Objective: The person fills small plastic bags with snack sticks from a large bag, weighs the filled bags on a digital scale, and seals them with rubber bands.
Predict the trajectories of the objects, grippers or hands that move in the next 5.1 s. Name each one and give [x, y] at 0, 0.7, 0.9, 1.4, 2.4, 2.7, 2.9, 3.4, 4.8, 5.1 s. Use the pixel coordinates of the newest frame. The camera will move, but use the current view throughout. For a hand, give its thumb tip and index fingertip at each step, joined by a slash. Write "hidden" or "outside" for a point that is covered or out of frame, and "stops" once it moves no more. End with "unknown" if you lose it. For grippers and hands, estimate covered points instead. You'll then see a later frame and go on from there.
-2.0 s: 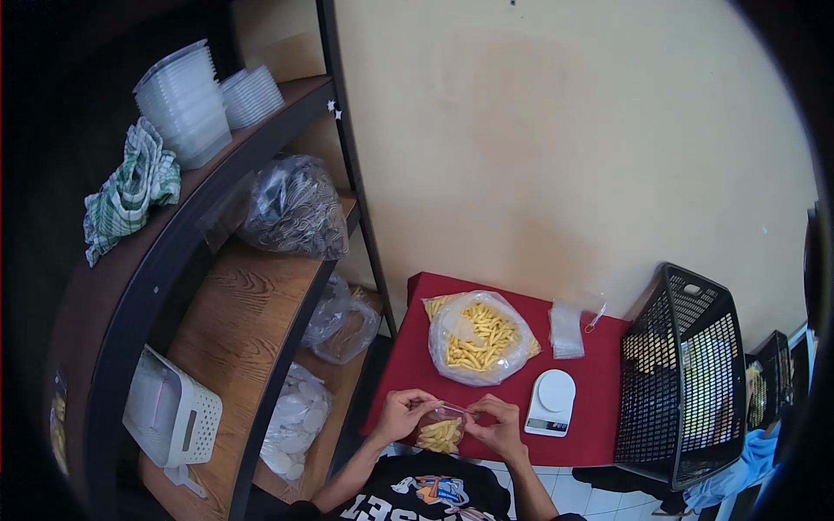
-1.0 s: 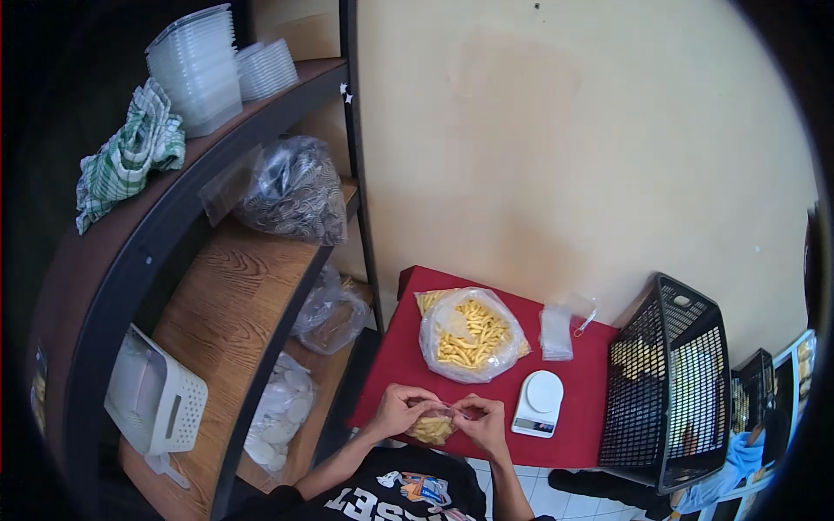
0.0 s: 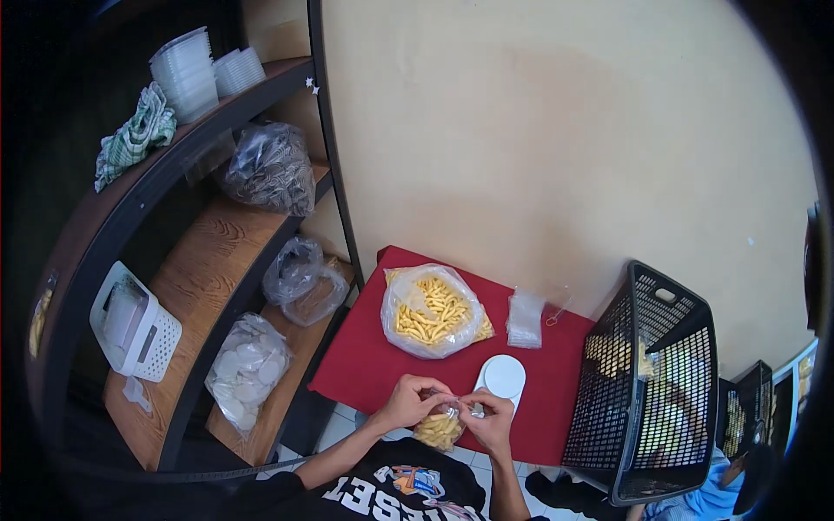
small filled bag of snack sticks: [439, 427] [443, 408] [419, 386] [427, 414] [624, 420] stops
small clear zip bag: [556, 301] [556, 301] [556, 301] [556, 301] [556, 301] [558, 301] [560, 299] [468, 334] [377, 370] [407, 369]
left hand: [449, 396]/[451, 395] [443, 384]/[446, 382] [413, 363]/[414, 361] [419, 389]/[428, 388] [364, 382]/[371, 383] [370, 380]/[369, 390] [374, 383]/[371, 392] [407, 364]/[398, 337] [398, 376]/[383, 374] [414, 379]/[419, 354]
right hand: [461, 406]/[462, 400] [465, 398]/[465, 391] [492, 399]/[491, 393] [438, 405]/[437, 397] [521, 333]/[527, 325] [545, 313]/[562, 315] [550, 303]/[570, 306] [477, 348]/[476, 339] [403, 378]/[399, 355] [409, 389]/[407, 372]

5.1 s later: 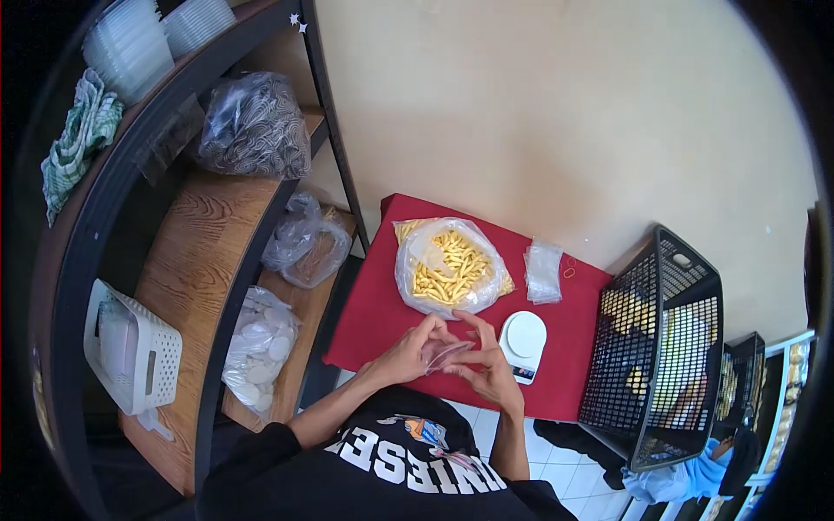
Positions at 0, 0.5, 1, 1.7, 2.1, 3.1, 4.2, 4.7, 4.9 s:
small clear zip bag: [443, 353] [448, 356] [434, 332] [414, 334] [421, 325] [423, 328] [391, 332] [396, 326] [406, 323]
translucent plastic scoop: [431, 254] [431, 254] [431, 254] [465, 277] [490, 291] [459, 295] [449, 272] stops
left hand: [446, 356]/[450, 329] [457, 366]/[451, 333] [460, 336]/[436, 325] [432, 333]/[420, 322] [429, 312]/[420, 303] [435, 323]/[427, 309] [425, 332]/[410, 316] [428, 329]/[406, 311] [438, 333]/[414, 308]
right hand: [446, 374]/[444, 357] [447, 363]/[446, 336] [465, 300]/[468, 289] [483, 280]/[484, 273] [488, 297]/[499, 291] [466, 292]/[470, 300] [445, 266]/[448, 276] [456, 270]/[452, 281] [469, 276]/[466, 290]

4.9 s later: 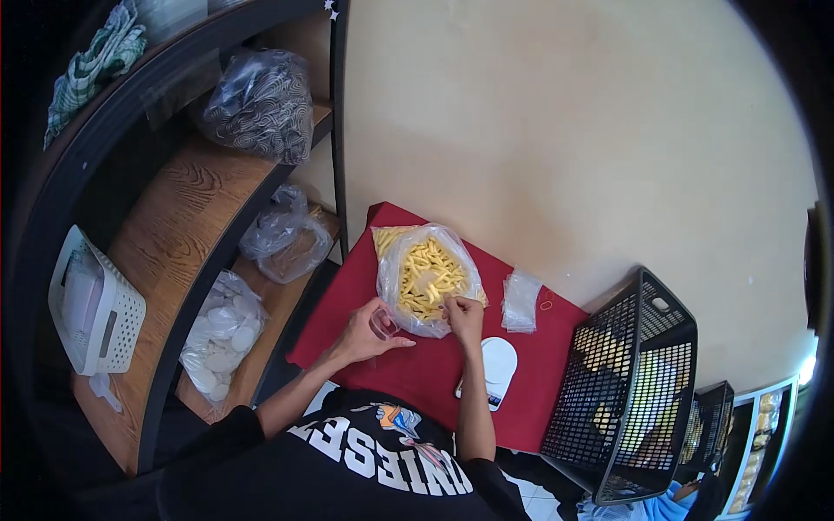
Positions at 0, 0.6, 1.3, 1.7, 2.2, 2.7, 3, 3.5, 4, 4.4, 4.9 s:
small clear zip bag: [383, 327] [388, 322] [429, 332] [422, 350] [412, 357] [401, 372] [396, 366] [390, 345] [376, 336] [380, 354] [382, 334]
translucent plastic scoop: [431, 284] [429, 334] [444, 323] [440, 330] [437, 330] [433, 345] [439, 327] [445, 254] [458, 265] [456, 276] [433, 280]
left hand: [411, 345]/[389, 316] [424, 347]/[415, 316] [456, 349]/[446, 311] [442, 349]/[442, 322] [448, 355]/[450, 335] [425, 358]/[445, 360] [424, 350]/[433, 358] [413, 347]/[411, 331] [400, 318]/[393, 302] [403, 370]/[395, 348] [398, 328]/[391, 313]
right hand: [448, 294]/[443, 307] [439, 326]/[444, 336] [448, 309]/[450, 307] [442, 330]/[440, 323] [450, 318]/[448, 316] [442, 330]/[436, 331] [471, 302]/[464, 300] [451, 256]/[448, 247] [468, 266]/[462, 266] [479, 268]/[473, 271] [452, 273]/[447, 275]

